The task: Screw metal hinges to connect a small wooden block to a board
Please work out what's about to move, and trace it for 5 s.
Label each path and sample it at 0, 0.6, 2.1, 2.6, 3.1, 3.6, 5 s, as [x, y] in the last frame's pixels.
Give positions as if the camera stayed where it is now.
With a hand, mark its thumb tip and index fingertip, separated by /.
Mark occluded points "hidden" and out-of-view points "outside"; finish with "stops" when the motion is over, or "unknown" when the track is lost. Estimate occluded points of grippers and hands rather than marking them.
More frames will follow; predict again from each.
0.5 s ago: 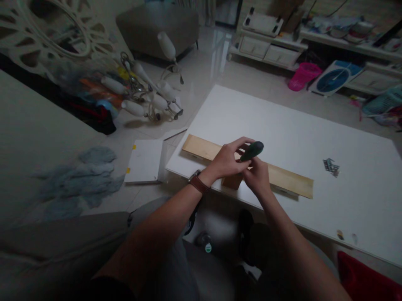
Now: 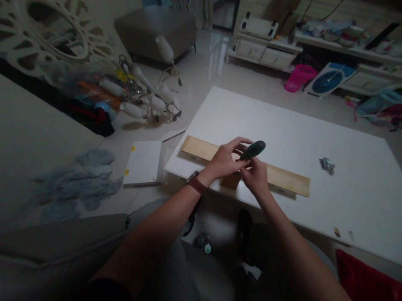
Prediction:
left hand: [249, 161]/[254, 145] [247, 159]/[252, 145] [247, 156]/[252, 146] [247, 157]/[250, 145] [248, 157]/[251, 146] [250, 159]/[252, 149] [233, 167]/[232, 167]

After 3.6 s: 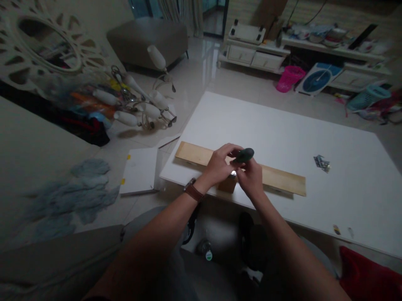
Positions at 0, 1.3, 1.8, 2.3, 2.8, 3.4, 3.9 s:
green-handled screwdriver: [242, 158] hidden hidden [370, 221] [277, 175] [259, 173] [252, 172]
left hand: [243, 162]/[245, 153] [228, 170]/[227, 171] stops

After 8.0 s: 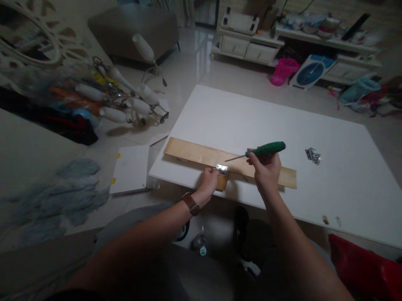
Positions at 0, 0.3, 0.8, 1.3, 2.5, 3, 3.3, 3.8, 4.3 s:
green-handled screwdriver: [259, 151] [255, 154] [247, 154] [242, 158] [244, 158] [246, 155] [244, 151] [244, 153] [242, 155]
right hand: [248, 153]/[257, 150] [242, 159]/[252, 156] [237, 160]/[245, 158] [235, 162]/[240, 160] unknown

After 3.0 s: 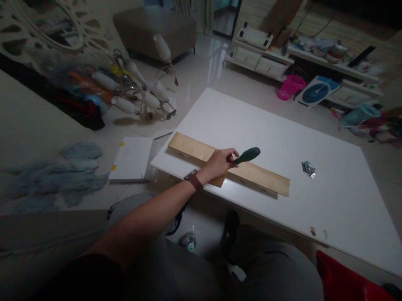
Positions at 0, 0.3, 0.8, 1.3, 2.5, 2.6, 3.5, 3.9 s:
left hand: [238, 166]/[238, 159] [238, 164]/[237, 159] [239, 164]/[236, 161] [235, 166]/[238, 160] [237, 163]/[243, 158] [238, 163]/[242, 156] [240, 161]/[244, 150] [240, 161]/[243, 150]

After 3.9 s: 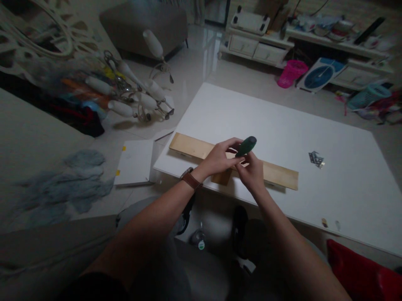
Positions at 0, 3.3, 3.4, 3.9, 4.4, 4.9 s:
left hand: [245, 159]/[248, 147] [245, 151]/[247, 139] [245, 151]/[247, 139] [247, 152]/[250, 141] [255, 159]/[249, 150] [256, 159]/[248, 153]

